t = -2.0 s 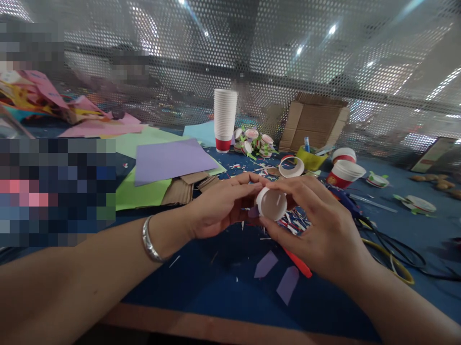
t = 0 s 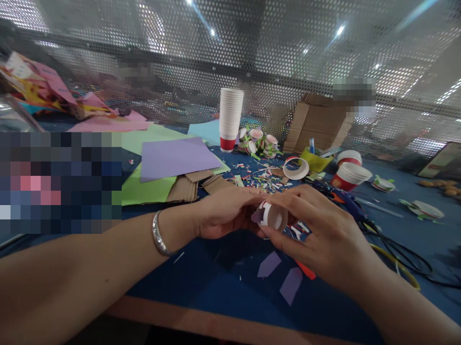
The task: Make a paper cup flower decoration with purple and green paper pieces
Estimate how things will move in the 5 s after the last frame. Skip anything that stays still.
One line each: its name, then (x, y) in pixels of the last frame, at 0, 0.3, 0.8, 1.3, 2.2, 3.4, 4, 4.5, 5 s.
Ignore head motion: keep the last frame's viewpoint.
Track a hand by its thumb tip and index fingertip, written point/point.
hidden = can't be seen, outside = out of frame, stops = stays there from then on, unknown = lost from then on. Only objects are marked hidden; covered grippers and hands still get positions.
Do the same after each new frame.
white paper cup base with purple petals: (274, 217) (273, 217) (274, 218) (272, 220) (274, 211) (271, 205) (275, 191) (277, 191) (280, 193)
left hand: (276, 199)/(275, 209) (274, 197)/(276, 211) (277, 201)/(274, 217) (272, 204)/(266, 217) (268, 201)/(256, 217) (272, 189)/(272, 203) (279, 188)/(287, 186) (283, 196)/(288, 182) (284, 202)/(290, 178)
right hand: (269, 224)/(263, 205) (269, 226)/(266, 214) (269, 226)/(266, 209) (268, 226)/(264, 210) (269, 220)/(271, 199) (273, 216)/(272, 190) (287, 187)/(290, 172) (286, 190)/(286, 180) (288, 191)/(291, 181)

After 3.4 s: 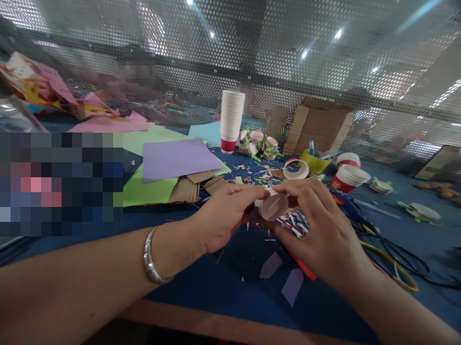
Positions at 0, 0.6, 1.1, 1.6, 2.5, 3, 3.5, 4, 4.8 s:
white paper cup base with purple petals: (273, 206) (278, 193) (279, 193) (282, 194) (281, 193) (281, 194) (277, 197) (273, 198) (281, 203)
left hand: (275, 191)/(275, 204) (282, 190)/(290, 188) (286, 198)/(290, 183) (287, 203)/(292, 180) (287, 203)/(301, 182) (292, 208)/(295, 188) (292, 205)/(291, 194) (285, 203)/(280, 203) (288, 222)/(288, 202)
right hand: (275, 217)/(274, 191) (290, 189)/(292, 174) (289, 192)/(288, 182) (290, 192)/(293, 183) (289, 191)/(291, 183) (295, 189)/(294, 181) (292, 191)/(292, 184) (288, 196)/(287, 186) (297, 194)/(294, 186)

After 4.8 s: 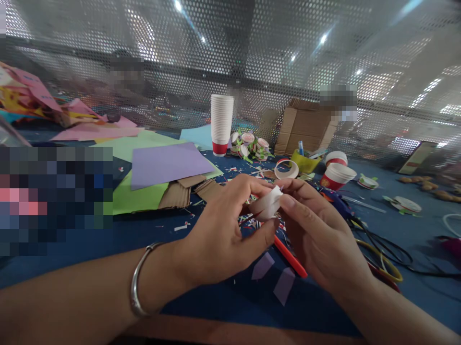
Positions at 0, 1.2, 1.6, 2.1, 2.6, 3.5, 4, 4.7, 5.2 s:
white paper cup base with purple petals: (267, 204) (274, 198) (271, 196) (271, 196) (272, 197) (267, 195) (259, 189) (261, 200) (273, 191)
left hand: (275, 223)/(274, 203) (270, 211)/(274, 196) (271, 206)/(272, 193) (274, 202)/(279, 194) (269, 205)/(279, 196) (271, 195)/(270, 192) (258, 175)/(258, 182) (264, 181)/(253, 194) (263, 188)/(258, 187)
right hand: (282, 195)/(279, 187) (269, 201)/(269, 189) (275, 197)/(271, 187) (273, 199)/(270, 188) (273, 202)/(269, 186) (278, 193)/(266, 192) (274, 192)/(271, 204) (258, 212)/(264, 184) (270, 209)/(277, 180)

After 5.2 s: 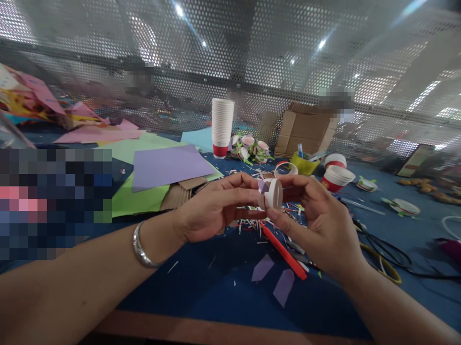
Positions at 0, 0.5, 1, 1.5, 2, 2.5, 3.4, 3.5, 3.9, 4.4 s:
white paper cup base with purple petals: (272, 194) (269, 195) (270, 199) (269, 200) (269, 202) (270, 212) (266, 219) (265, 217) (261, 203) (261, 208)
left hand: (263, 191)/(258, 189) (269, 196)/(265, 184) (273, 202)/(262, 191) (273, 202)/(264, 196) (266, 185)/(270, 196) (274, 209)/(274, 220) (272, 220)/(271, 214) (272, 217)/(272, 206) (267, 205)/(254, 198) (267, 198)/(253, 202)
right hand: (269, 211)/(276, 182) (270, 209)/(273, 183) (271, 209)/(274, 187) (268, 209)/(273, 191) (270, 198)/(271, 184) (279, 190)/(274, 194) (274, 192)/(275, 202) (275, 190)/(275, 200) (274, 192)/(272, 204) (270, 193)/(270, 207)

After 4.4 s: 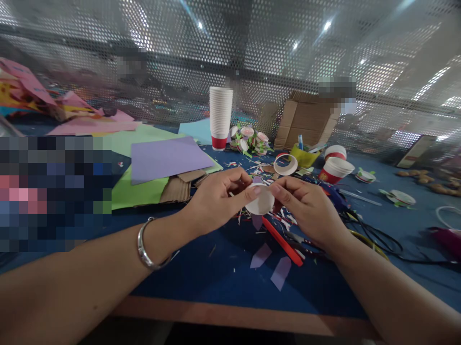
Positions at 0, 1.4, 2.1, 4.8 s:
white paper cup base with purple petals: (259, 199) (244, 220) (244, 226) (247, 232)
left hand: (265, 190)/(251, 194) (243, 235)/(258, 212) (253, 234)/(250, 209) (141, 198)/(145, 202)
right hand: (269, 185)/(269, 198) (268, 194)/(267, 202) (267, 199)/(265, 205) (266, 198)/(267, 205)

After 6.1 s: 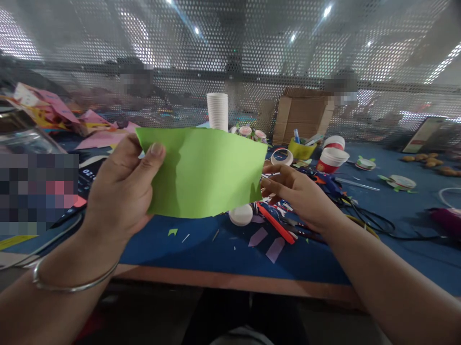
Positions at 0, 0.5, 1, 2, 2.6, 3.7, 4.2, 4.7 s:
bright green paper sheet: (203, 172) (234, 233) (245, 237) (245, 241) (248, 238) stops
left hand: (170, 141)/(171, 132) (191, 213)/(186, 195) (224, 287)/(237, 262) (206, 260)/(204, 267) (210, 245)/(205, 253) (209, 248)/(198, 260) (197, 248)/(188, 249) (211, 265)/(257, 272)
right hand: (261, 178)/(262, 174) (297, 232)/(295, 216) (305, 250)/(302, 239) (309, 272)/(310, 278) (311, 265)/(313, 272) (307, 261)/(314, 270) (306, 262)/(313, 267) (316, 271)/(285, 260)

